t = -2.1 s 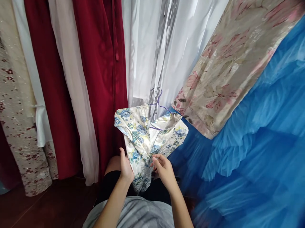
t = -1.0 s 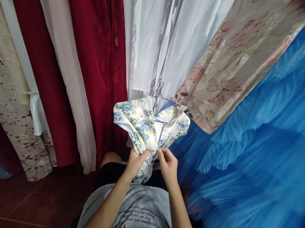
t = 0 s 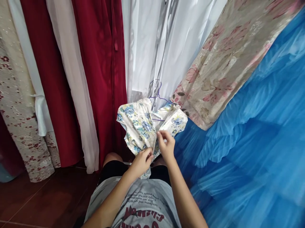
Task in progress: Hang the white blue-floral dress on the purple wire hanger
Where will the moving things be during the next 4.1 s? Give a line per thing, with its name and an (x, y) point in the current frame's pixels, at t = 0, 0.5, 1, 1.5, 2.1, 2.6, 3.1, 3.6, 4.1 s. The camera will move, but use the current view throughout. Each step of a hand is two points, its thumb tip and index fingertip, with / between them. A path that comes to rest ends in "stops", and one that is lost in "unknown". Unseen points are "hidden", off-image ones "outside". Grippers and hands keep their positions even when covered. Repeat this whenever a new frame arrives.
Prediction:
white blue-floral dress: (147, 134) (150, 130) (150, 134) (146, 137) (161, 139) (165, 163) (158, 148) (164, 148) (149, 147)
left hand: (152, 155)/(152, 157) (146, 140)/(148, 140) (155, 98)/(155, 101) unknown
right hand: (160, 133)/(157, 134) (159, 102)/(157, 103) (156, 113)/(153, 115) (146, 127)/(144, 128) (155, 142)/(151, 136) (172, 138)/(169, 148) (168, 129)/(166, 127) (174, 128)/(175, 130) (165, 123)/(164, 114)

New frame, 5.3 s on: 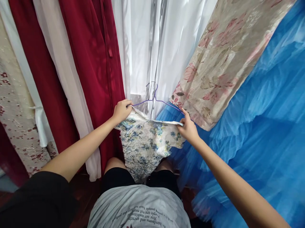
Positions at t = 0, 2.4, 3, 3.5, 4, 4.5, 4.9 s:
white blue-floral dress: (145, 142) hidden hidden hidden (138, 140) (137, 140) (139, 135)
purple wire hanger: (154, 101) hidden hidden hidden (148, 99) stops

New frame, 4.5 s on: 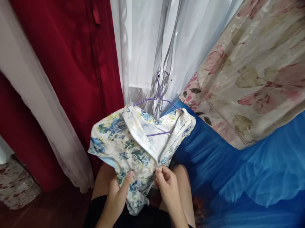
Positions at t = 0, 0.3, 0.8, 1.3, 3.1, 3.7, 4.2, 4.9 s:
white blue-floral dress: (137, 155) (140, 148) (142, 146) (143, 140) (158, 166) (165, 207) (168, 153) (147, 139)
left hand: (129, 169)/(126, 161) (133, 168)/(130, 161) (141, 171)/(141, 177) (146, 174)/(144, 181) (132, 152)/(133, 153) (148, 213)/(148, 209) (144, 154)/(149, 152) (112, 98)/(115, 96)
right hand: (155, 171)/(157, 180) (148, 176)/(149, 185) (147, 157)/(145, 166) (158, 113)/(156, 118) (152, 178)/(153, 176) (172, 193)/(164, 197) (190, 107)/(194, 114) (177, 112)/(176, 112)

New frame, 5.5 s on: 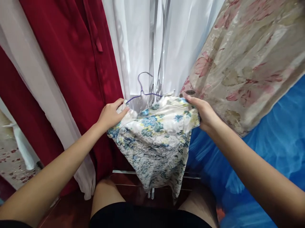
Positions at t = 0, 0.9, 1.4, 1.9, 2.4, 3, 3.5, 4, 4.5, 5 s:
white blue-floral dress: (155, 142) (147, 147) (157, 154) (151, 151) (151, 155) (152, 153) (157, 150) (157, 146) (160, 146) (162, 145)
purple wire hanger: (142, 96) (177, 100) (163, 105) stops
left hand: (129, 108)/(127, 106) (130, 119)/(141, 123) (142, 159)/(141, 155) (140, 166)/(139, 158) (138, 168)/(135, 157) (130, 160)/(129, 156) (156, 177)/(157, 172) (164, 182)/(164, 185) (169, 117)/(170, 119) (121, 128)/(121, 131)
right hand: (185, 101)/(183, 106) (194, 136)/(202, 122) (194, 141)/(201, 128) (151, 165)/(153, 173) (162, 169)/(163, 175) (166, 168)/(167, 175) (159, 176)/(159, 183) (171, 115)/(168, 118) (169, 125)/(172, 130) (164, 153)/(166, 158)

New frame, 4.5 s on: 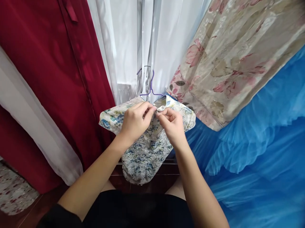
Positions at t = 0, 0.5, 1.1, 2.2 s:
white blue-floral dress: (147, 138) (150, 137) (168, 142) (135, 143)
left hand: (156, 107)/(157, 109) (106, 121)/(106, 124) (151, 145)/(154, 148) (111, 112)/(113, 106)
right hand: (156, 116)/(159, 120) (152, 145)/(154, 149) (168, 151)/(163, 147) (165, 122)/(159, 118)

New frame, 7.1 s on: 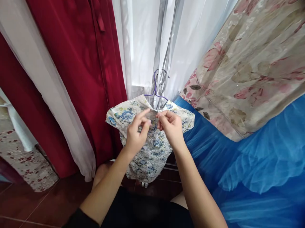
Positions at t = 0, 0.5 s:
left hand: (150, 125)/(152, 116) (156, 111)/(160, 110)

